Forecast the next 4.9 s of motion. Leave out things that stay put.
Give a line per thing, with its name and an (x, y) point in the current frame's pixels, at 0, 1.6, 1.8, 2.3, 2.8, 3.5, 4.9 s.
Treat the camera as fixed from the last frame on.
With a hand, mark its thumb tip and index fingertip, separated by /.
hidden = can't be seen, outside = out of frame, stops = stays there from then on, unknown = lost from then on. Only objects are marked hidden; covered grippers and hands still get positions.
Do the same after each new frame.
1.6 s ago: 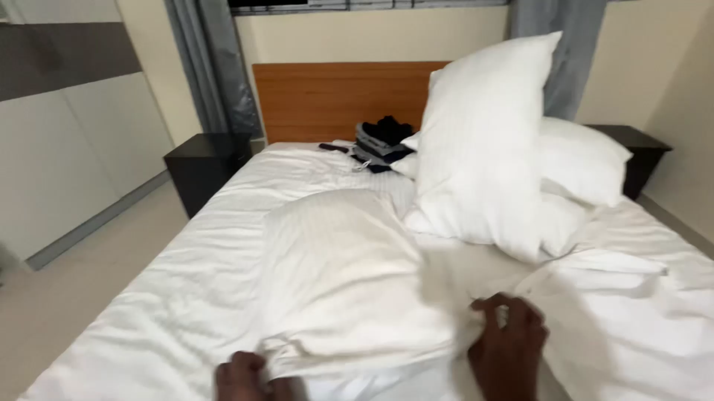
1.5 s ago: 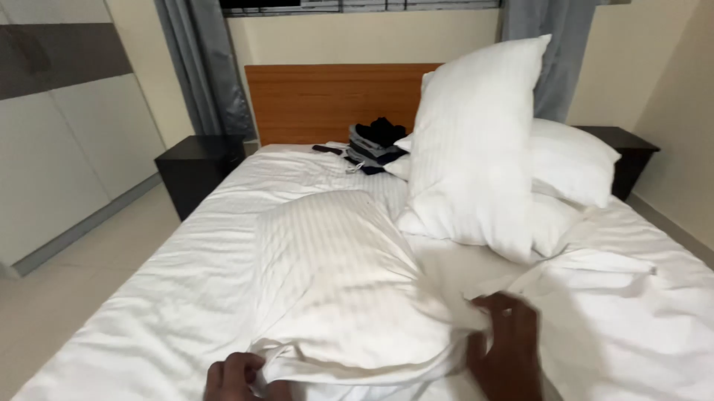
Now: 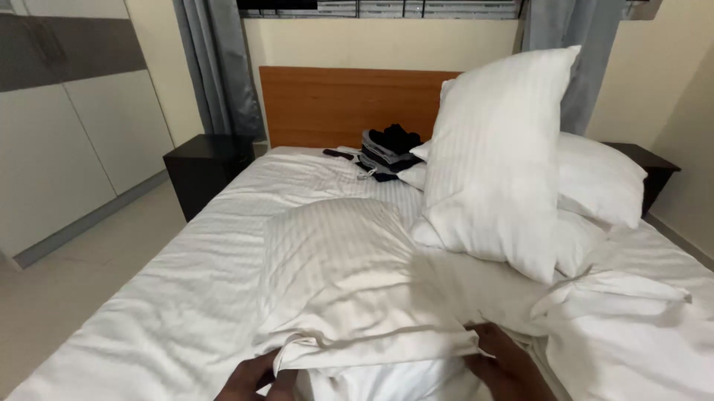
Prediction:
cream striped pillowcase: (355, 290) (400, 289) (395, 292) (384, 297) (380, 291) (405, 278) (390, 300)
white inner pillow: (379, 382) (422, 387) (411, 400) outside outside outside outside
right hand: (473, 379)/(472, 350) (513, 361)/(507, 335) (507, 358)/(507, 335) (460, 393)/(452, 372) (462, 364)/(456, 345) (532, 365)/(532, 357) (445, 380)/(447, 354)

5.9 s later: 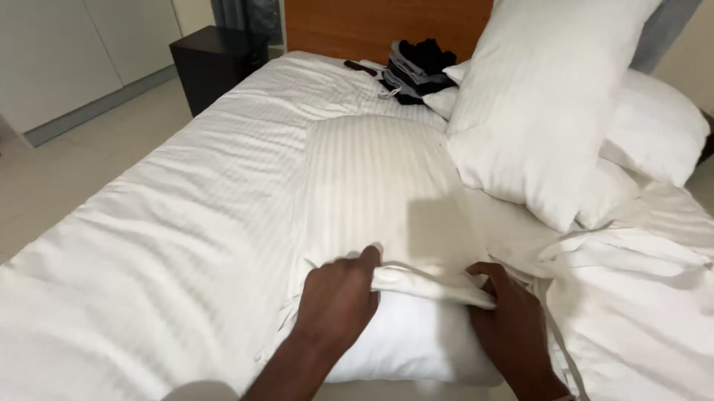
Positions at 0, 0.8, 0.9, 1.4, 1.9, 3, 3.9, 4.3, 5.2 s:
cream striped pillowcase: (385, 206) (387, 215) (393, 216) (397, 207) (392, 216) (392, 214) (401, 205) (389, 200) (390, 198)
white inner pillow: (411, 339) (398, 346) (411, 344) (395, 322) (396, 339) (391, 341) (415, 336) (391, 334) (399, 327)
left hand: (368, 286)/(371, 261) (315, 288)/(303, 278) (315, 288)/(303, 278) (285, 280)/(291, 270) (314, 277)/(311, 272) (315, 288)/(316, 253) (341, 274)/(352, 243) (333, 254)/(332, 240) (355, 277)/(348, 249)
right hand: (468, 297)/(470, 275) (508, 313)/(496, 289) (507, 311)/(491, 284) (518, 300)/(499, 278) (517, 288)/(505, 278) (505, 298)/(485, 272) (512, 288)/(500, 258) (463, 298)/(458, 267) (471, 294)/(455, 264)

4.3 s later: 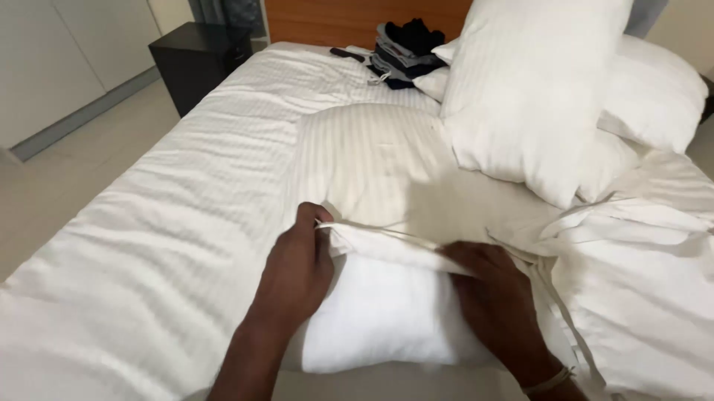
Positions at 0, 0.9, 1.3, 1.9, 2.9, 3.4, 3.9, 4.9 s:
cream striped pillowcase: (379, 180) (382, 178) (386, 185) (380, 190) (384, 198) (384, 183) (378, 191) (392, 194)
white inner pillow: (388, 314) (396, 307) (400, 320) (380, 325) (390, 300) (393, 296) (382, 303) (394, 297)
left hand: (325, 238)/(324, 224) (350, 260)/(341, 232) (342, 260)/(350, 243) (314, 282)/(301, 263) (285, 276)/(262, 266) (282, 245)/(287, 223) (284, 274)/(293, 252) (313, 256)/(317, 212)
right hand: (458, 274)/(453, 244) (467, 271)/(450, 241) (483, 274)/(479, 252) (433, 282)/(434, 254) (484, 280)/(485, 257) (512, 256)/(493, 244) (481, 270)/(478, 254) (488, 275)/(477, 234)

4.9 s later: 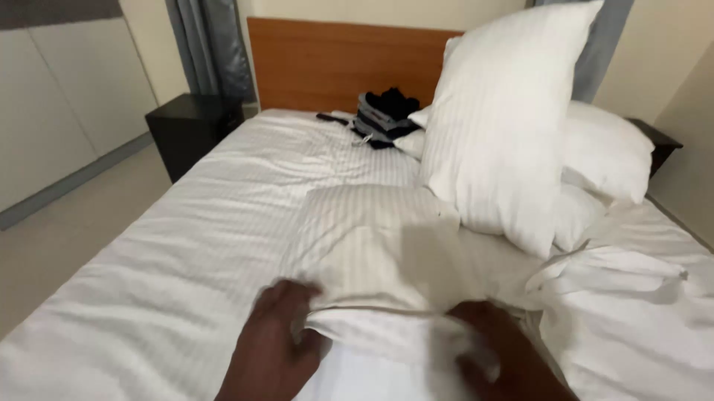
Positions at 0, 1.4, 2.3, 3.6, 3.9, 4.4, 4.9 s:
left hand: (302, 336)/(305, 291) (357, 339)/(362, 333) (289, 350)/(296, 330) (291, 345)/(286, 297) (291, 319)/(297, 285) (327, 341)/(330, 312) (318, 337)/(309, 287)
right hand: (477, 345)/(462, 302) (426, 375)/(422, 329) (507, 356)/(495, 324) (493, 336)/(491, 304) (491, 324)/(485, 294) (461, 330)/(454, 310) (470, 359)/(462, 313)

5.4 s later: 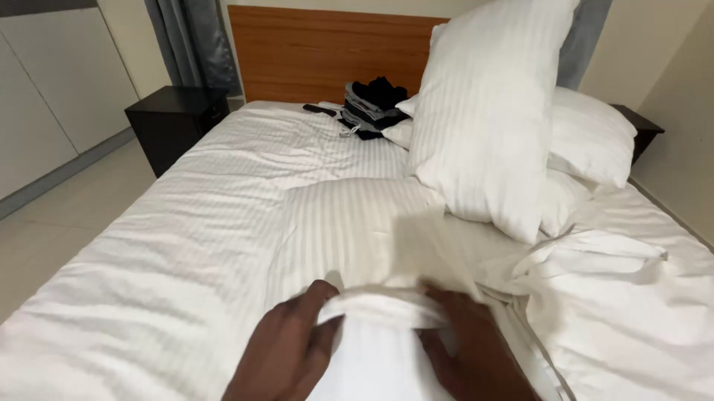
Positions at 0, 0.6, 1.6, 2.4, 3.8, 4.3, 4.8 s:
white inner pillow: (379, 363) (373, 374) (383, 370) (379, 380) (383, 376) (395, 370) (380, 371)
left hand: (327, 326)/(335, 296) (315, 319)/(300, 281) (282, 317)/(275, 285) (336, 322)/(330, 310) (273, 338)/(264, 321) (263, 322)/(262, 296) (305, 329)/(278, 300)
right hand: (429, 328)/(428, 289) (425, 345)/(415, 316) (467, 328)/(463, 291) (427, 338)/(423, 303) (490, 339)/(478, 318) (495, 316)/(479, 305) (461, 322)/(461, 273)

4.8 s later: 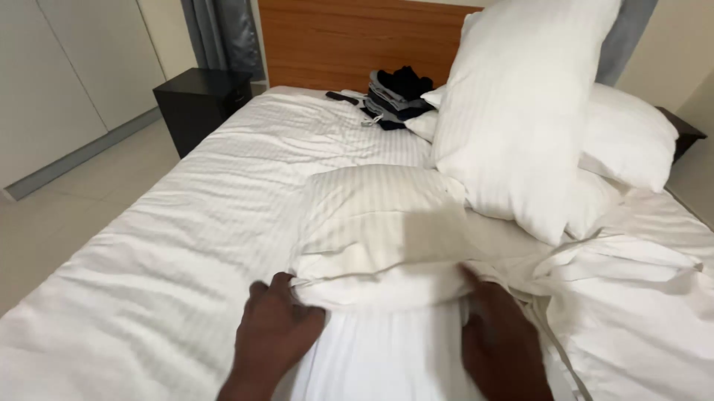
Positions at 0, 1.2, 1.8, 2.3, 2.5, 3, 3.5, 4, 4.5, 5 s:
cream striped pillowcase: (385, 238) (379, 252) (367, 243) (348, 264) (372, 253) (375, 241) (376, 240) (380, 238) (378, 238) (377, 224)
white inner pillow: (390, 356) (418, 380) (397, 373) (382, 381) (408, 378) (395, 352) (377, 347) (397, 349) (403, 351) (374, 339)
left hand: (318, 311)/(293, 282) (350, 319)/(347, 298) (339, 311)/(339, 288) (327, 328)/(326, 304) (340, 323)/(339, 289) (371, 326)/(375, 300) (301, 301)/(291, 265) (321, 295)/(325, 285) (340, 319)/(337, 295) (319, 293)/(323, 288)

